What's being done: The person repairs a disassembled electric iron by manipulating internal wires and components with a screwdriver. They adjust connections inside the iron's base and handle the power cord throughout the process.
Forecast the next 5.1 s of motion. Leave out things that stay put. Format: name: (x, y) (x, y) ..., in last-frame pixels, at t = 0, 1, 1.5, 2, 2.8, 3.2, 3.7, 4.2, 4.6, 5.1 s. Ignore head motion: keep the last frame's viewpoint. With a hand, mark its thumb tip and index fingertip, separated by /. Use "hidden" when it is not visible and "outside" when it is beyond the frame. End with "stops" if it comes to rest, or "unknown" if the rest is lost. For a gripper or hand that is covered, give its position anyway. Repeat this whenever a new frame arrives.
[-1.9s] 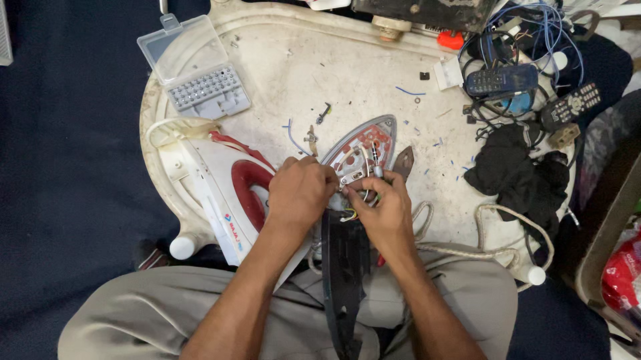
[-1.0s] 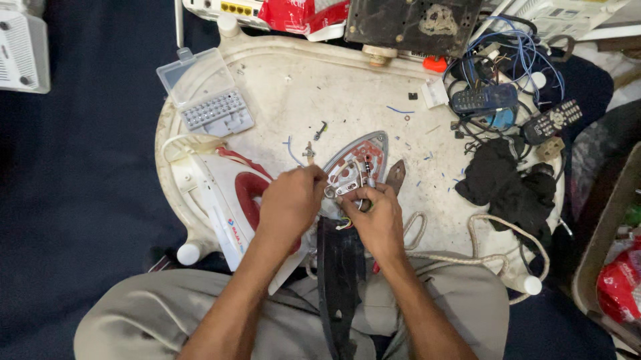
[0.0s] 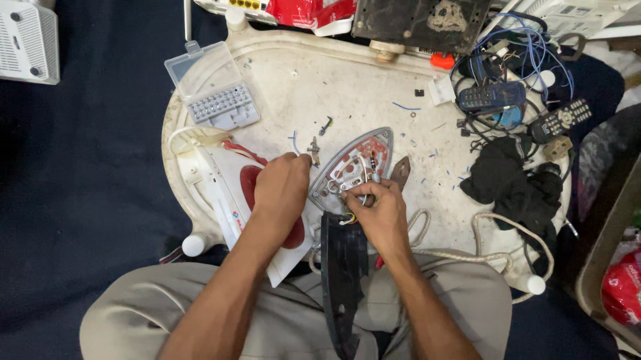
left hand: (298, 173)/(302, 171) (302, 167)/(307, 160) (315, 174)/(313, 160) (335, 180)/(333, 174) (316, 164)/(315, 164) (293, 167)/(296, 164) (290, 156)/(290, 155) (308, 168)/(312, 163) (313, 161)/(313, 154) (321, 161)/(316, 160)
right hand: (348, 198)/(355, 195) (356, 191)/(361, 182) (343, 196)/(348, 181) (347, 194)/(350, 183) (344, 195)/(351, 186) (344, 198)/(350, 192) (345, 199)/(354, 189) (339, 196)/(344, 183) (342, 200)/(343, 185) (344, 200)/(352, 189)

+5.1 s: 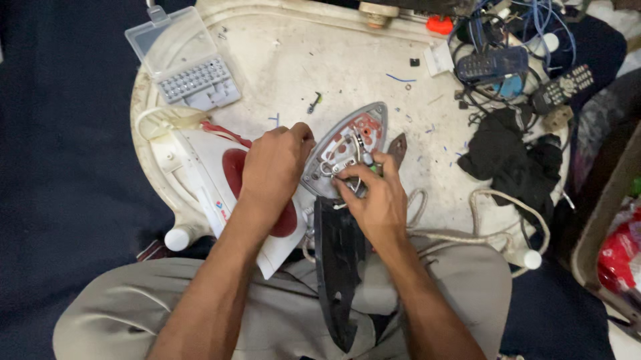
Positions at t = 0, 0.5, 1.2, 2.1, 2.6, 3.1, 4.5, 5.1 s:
small metal part with beige stem: (304, 133) (305, 137) (292, 141) stops
left hand: (311, 142)/(306, 141) (300, 128)/(295, 127) (335, 176)/(335, 170) (313, 157)/(315, 155) (322, 173)/(321, 171) (322, 166)/(322, 167) stops

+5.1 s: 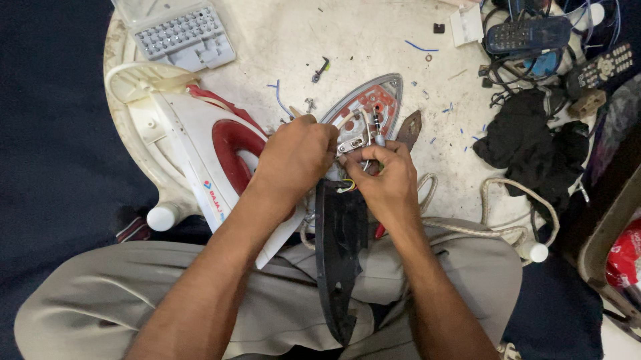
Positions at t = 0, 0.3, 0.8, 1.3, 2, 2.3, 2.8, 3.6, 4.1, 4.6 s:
green-handled screwdriver: (380, 140) (380, 139) (381, 140) (380, 138) (379, 140) (379, 138) (379, 139) (383, 136) (385, 131) (388, 129)
left hand: (330, 144)/(330, 143) (330, 149)/(328, 145) (344, 147)/(336, 144) (337, 150)/(335, 146) (335, 151)/(332, 149) (338, 154)/(333, 150) (333, 153)/(335, 149) (341, 155)/(336, 138) (351, 140)/(347, 127) (344, 130)/(346, 124)
right hand: (348, 163)/(355, 155) (348, 164)/(353, 156) (346, 162)/(354, 156) (350, 164)/(355, 157) (348, 163)/(354, 155) (348, 165)/(354, 157) (350, 163)/(357, 154) (349, 164)/(355, 146) (354, 148)/(359, 132) (355, 143)/(362, 129)

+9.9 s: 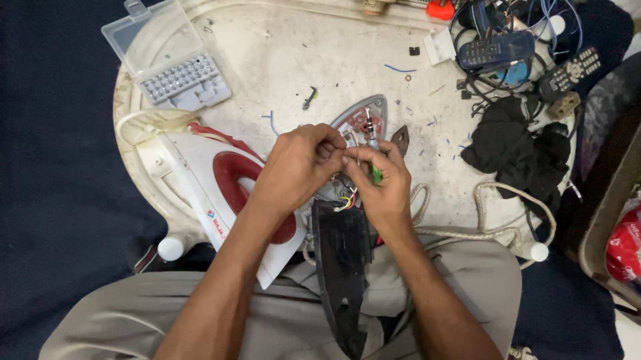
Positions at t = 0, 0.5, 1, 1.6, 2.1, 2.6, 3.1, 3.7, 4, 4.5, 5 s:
green-handled screwdriver: (374, 146) (374, 145) (374, 146) (376, 145) (374, 149) (374, 157) (369, 165) stops
left hand: (340, 155)/(336, 144) (336, 154)/(338, 147) (334, 152)/(336, 150) (337, 156)/(339, 150) (338, 164)/(334, 150) (333, 172)/(331, 163) (331, 178)/(326, 169) (333, 176)/(328, 171) (333, 178)/(329, 174) (334, 175)/(329, 173) (332, 173)/(326, 168)
right hand: (348, 163)/(350, 152) (349, 162)/(353, 152) (347, 162)/(350, 152) (349, 158)/(352, 152) (349, 167)/(352, 156) (351, 175)/(354, 163) (349, 174)/(351, 167) (353, 177)/(345, 171) stops

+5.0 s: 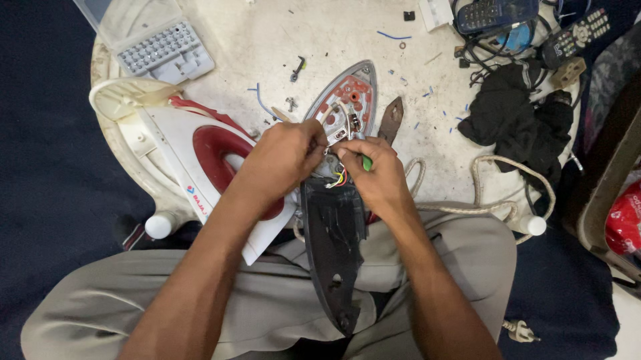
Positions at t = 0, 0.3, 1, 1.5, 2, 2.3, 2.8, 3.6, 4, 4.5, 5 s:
green-handled screwdriver: (361, 139) (360, 139) (360, 128) (358, 127) (358, 127) (356, 128) (358, 127) (361, 123) stops
left hand: (323, 149)/(318, 144) (317, 143)/(315, 130) (321, 146)/(322, 137) (322, 148)/(322, 139) (318, 147)/(322, 140) (321, 146)/(323, 139) (323, 154)/(333, 145) (321, 154)/(323, 144) (331, 143)/(334, 130) (327, 136)/(335, 121) (326, 137)/(334, 123)
right hand: (341, 154)/(338, 147) (337, 151)/(338, 151) (330, 155)/(334, 142) (329, 155)/(337, 143) (329, 154)/(336, 142) (327, 157)/(335, 144) (326, 157)/(336, 140) (331, 154)/(342, 138) (337, 150)/(344, 133) (336, 145)/(342, 135) (335, 144)/(343, 139)

